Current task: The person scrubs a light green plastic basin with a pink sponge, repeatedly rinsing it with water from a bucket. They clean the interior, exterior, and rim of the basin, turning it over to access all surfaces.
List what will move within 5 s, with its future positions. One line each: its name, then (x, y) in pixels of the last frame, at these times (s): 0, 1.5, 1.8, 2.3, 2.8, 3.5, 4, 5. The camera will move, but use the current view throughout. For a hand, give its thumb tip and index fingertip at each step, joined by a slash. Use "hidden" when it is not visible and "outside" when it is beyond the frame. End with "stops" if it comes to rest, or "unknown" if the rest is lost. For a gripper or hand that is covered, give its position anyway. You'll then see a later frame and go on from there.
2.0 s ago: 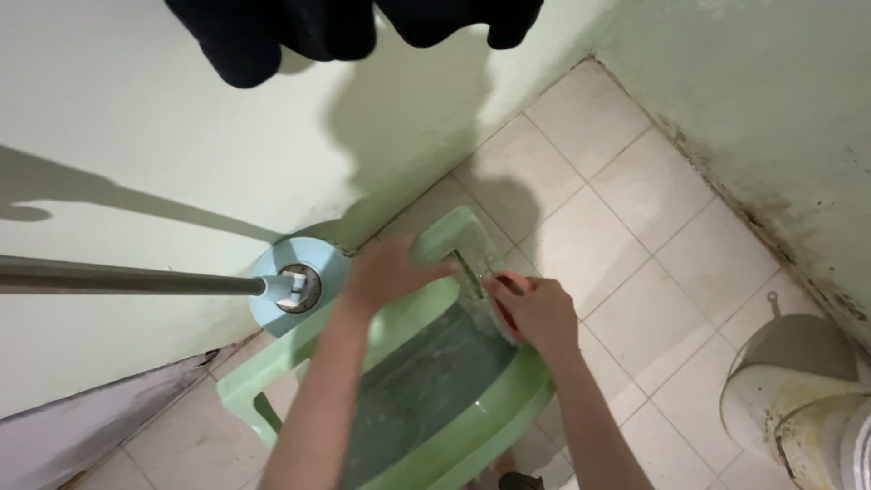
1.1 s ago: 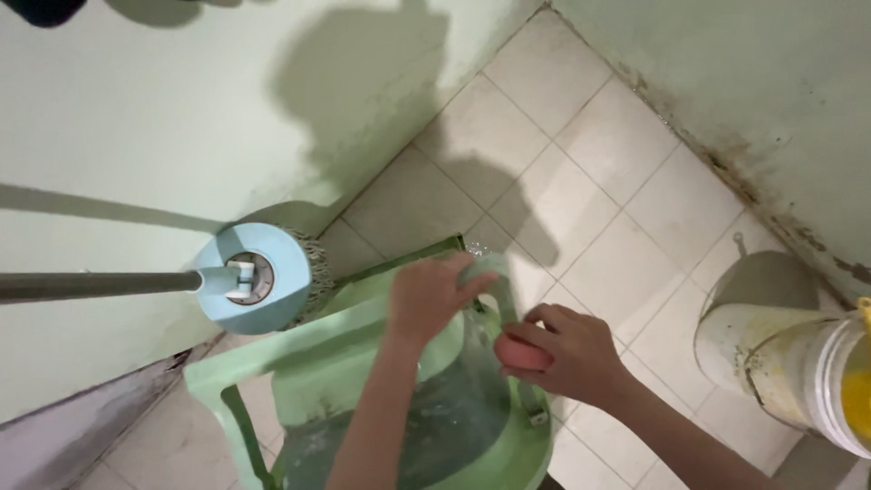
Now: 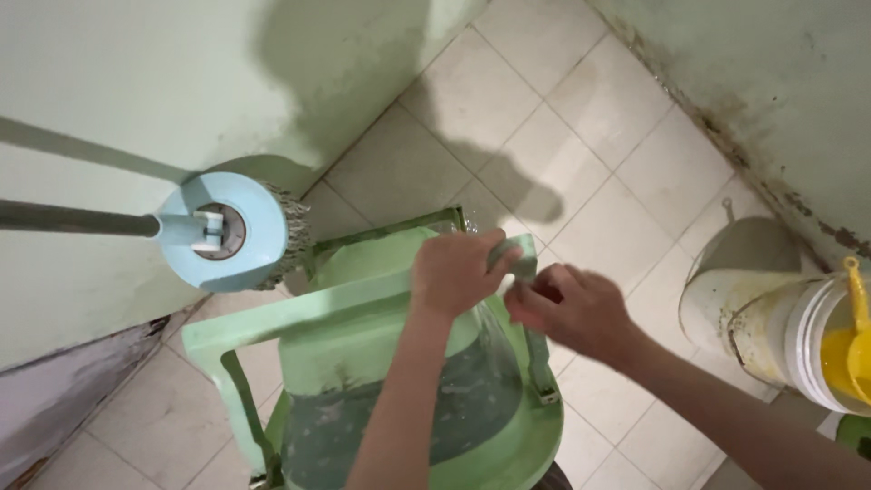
light green folding plastic basin: (388, 374) (395, 388) (423, 386) (540, 276) (526, 282) (488, 270) (483, 268) (476, 266)
pink scrub brush: (528, 299) (511, 354) (522, 375) (586, 330) (589, 365) (549, 255) (513, 283) (436, 269)
left hand: (518, 251)/(496, 254) (428, 480)/(407, 462) outside (478, 443)/(488, 427) (481, 418)/(486, 418) (418, 402)/(423, 394) (442, 347)/(399, 296) (439, 348)/(402, 300)
right hand: (523, 310)/(522, 295) (516, 330)/(496, 330) (524, 349)/(509, 349) (594, 315)/(586, 322) (598, 344)/(587, 350) (539, 258)/(553, 237) (512, 286)/(506, 274) (426, 273)/(440, 255)

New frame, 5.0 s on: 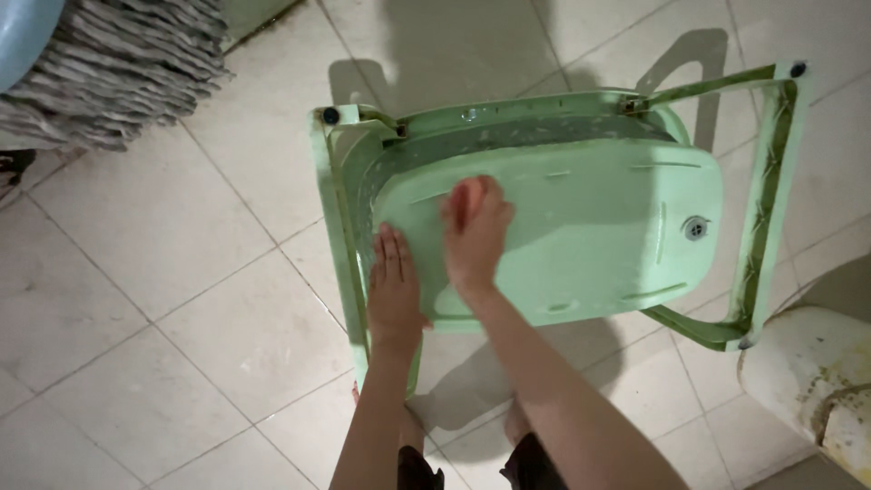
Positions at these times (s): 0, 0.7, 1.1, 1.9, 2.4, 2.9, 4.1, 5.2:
light green folding plastic basin: (531, 218) (526, 216) (543, 215) (544, 215) (552, 209) (554, 211) (575, 198) (682, 176)
pink scrub brush: (467, 203) (510, 291) (502, 269) (641, 204) (626, 213) (654, 291) (790, 259) (863, 94)
left hand: (432, 325)/(394, 236) (427, 317)/(395, 232) (482, 315)/(426, 225) (522, 303)/(500, 199) (527, 304)/(503, 200) (532, 303)/(507, 197) (553, 285)/(519, 194) (795, 60)/(800, 51)
right hand: (448, 206)/(482, 182) (515, 302)/(503, 275) (515, 275)/(514, 256) (620, 217)/(654, 185) (619, 236)/(644, 207) (638, 301)/(660, 272) (772, 267)/(811, 245) (839, 106)/outside

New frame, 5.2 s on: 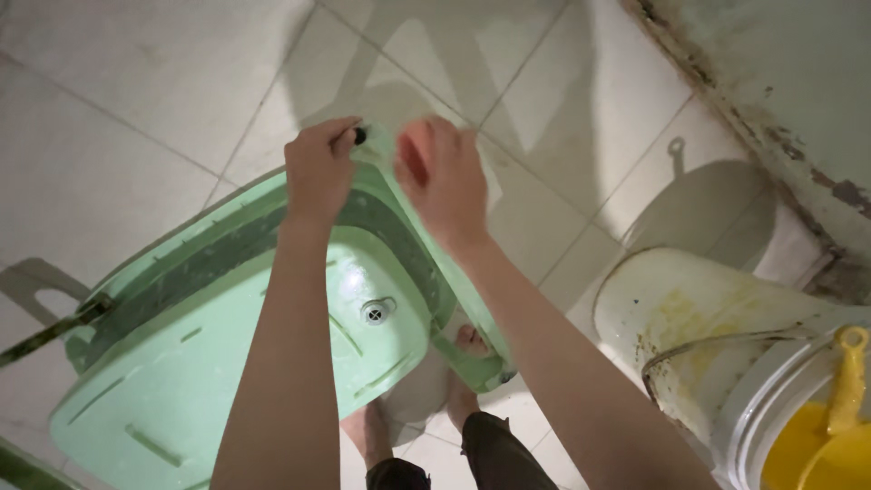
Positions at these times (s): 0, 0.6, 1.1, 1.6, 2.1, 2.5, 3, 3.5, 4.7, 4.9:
light green folding plastic basin: (245, 340) (244, 341) (257, 339) (251, 345) (243, 342) (244, 343) (238, 350) (228, 365) (216, 365) (223, 367)
pink scrub brush: (415, 152) (476, 282) (508, 385) (451, 298) (465, 323) (402, 178) (497, 379) hidden (452, 351) (368, 304)
left hand: (351, 131)/(356, 115) (352, 130)/(356, 117) (350, 128)/(355, 116) (351, 129)/(354, 117) (353, 129)/(355, 119) (350, 129)/(352, 118) (348, 155)/(325, 123) (312, 375)/(278, 350) (363, 396)/(302, 349) (353, 414)/(280, 345)
right hand: (405, 170)/(426, 132) (460, 288)/(478, 260) (487, 389)/(514, 367) (437, 304)/(451, 278) (459, 336)/(458, 308) (394, 190)/(412, 157) (483, 382)/(502, 352) (447, 367)/(454, 359) (440, 355)/(450, 320) (356, 311)/(360, 273)

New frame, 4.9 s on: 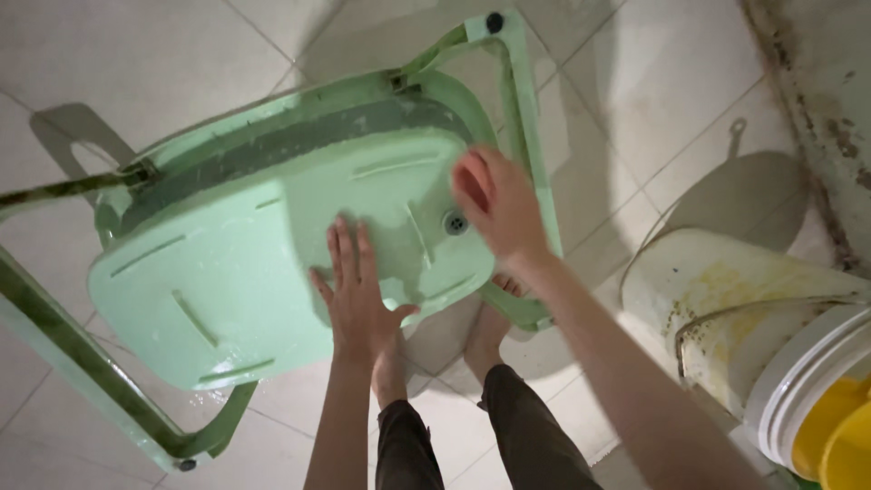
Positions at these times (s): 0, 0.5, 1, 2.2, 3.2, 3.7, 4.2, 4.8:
light green folding plastic basin: (297, 234) (288, 235) (279, 243) (243, 260) (257, 251) (268, 248) (277, 241) (277, 248)
pink scrub brush: (472, 184) (456, 230) (438, 235) (306, 272) (296, 305) (281, 255) (325, 249) (457, 294)
left hand: (418, 309)/(360, 221) (418, 306)/(357, 215) (360, 319)/(298, 270) (238, 375)/(124, 319) (244, 376)/(129, 327) (237, 375)/(124, 330) (256, 369)/(130, 328) (409, 328)/(333, 245)
right hand: (457, 190)/(473, 148) (447, 238)/(464, 206) (422, 240)/(437, 198) (291, 268)/(298, 239) (294, 316)/(302, 288) (268, 273)/(278, 246) (318, 263)/(321, 229) (446, 303)/(446, 270)

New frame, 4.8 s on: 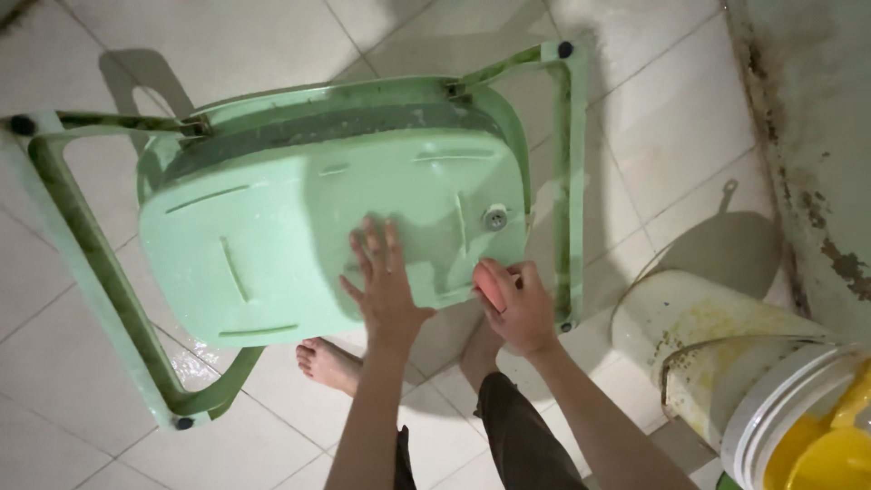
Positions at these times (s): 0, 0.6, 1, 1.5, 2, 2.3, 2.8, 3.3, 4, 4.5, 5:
light green folding plastic basin: (333, 215) (336, 211) (338, 209) (337, 212) (325, 221) (322, 231) (321, 234) (314, 233) (316, 237) (346, 216) (365, 259)
pink scrub brush: (491, 284) (480, 184) (449, 141) (528, 177) (436, 305) (459, 296) (339, 330) (204, 343) (312, 348) (521, 322) (649, 301)
left hand: (440, 312)/(388, 221) (445, 303)/(390, 217) (443, 303)/(389, 215) (441, 301)/(388, 214) (421, 319)/(376, 233) (255, 345)/(188, 294) (206, 356)/(182, 310) (181, 360)/(174, 313) (221, 393)/(184, 345) (203, 395)/(204, 384) outside
right hand: (478, 292)/(486, 260) (469, 190)/(490, 158) (430, 140)/(447, 121) (513, 182)/(538, 150) (432, 303)/(453, 282) (443, 296)/(472, 276) (318, 318)/(332, 308) (201, 354)/(205, 325) (301, 351)/(315, 331) (532, 311)/(519, 305) (646, 291)/(652, 267)

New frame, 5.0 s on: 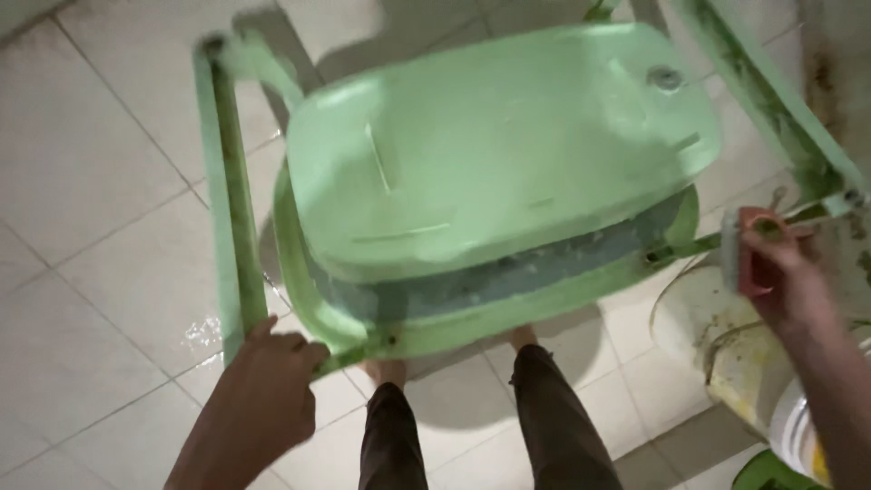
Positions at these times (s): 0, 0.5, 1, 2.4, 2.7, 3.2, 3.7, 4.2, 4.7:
light green folding plastic basin: (497, 191) (531, 168) (478, 107) (470, 92) (471, 84) (469, 84) (471, 80) (474, 88) (483, 81)
pink scrub brush: (750, 252) (593, 337) (507, 255) (410, 163) (271, 240) outside outside (545, 57) (480, 162)
left hand: (296, 396)/(317, 368) (275, 363)/(281, 315) (314, 307)/(132, 355) (387, 301)/(338, 325) (371, 287)/(324, 314) (368, 292)/(325, 320) (443, 259)/(308, 246) (460, 253)/(339, 227) (453, 248)/(330, 219)
right hand: (752, 241)/(753, 223) (576, 363)/(556, 302) (494, 281)/(497, 192) (428, 205)/(377, 173) (284, 257)/(230, 229) (385, 22)/outside outside (558, 106)/(514, 74) (503, 169)/(455, 171)

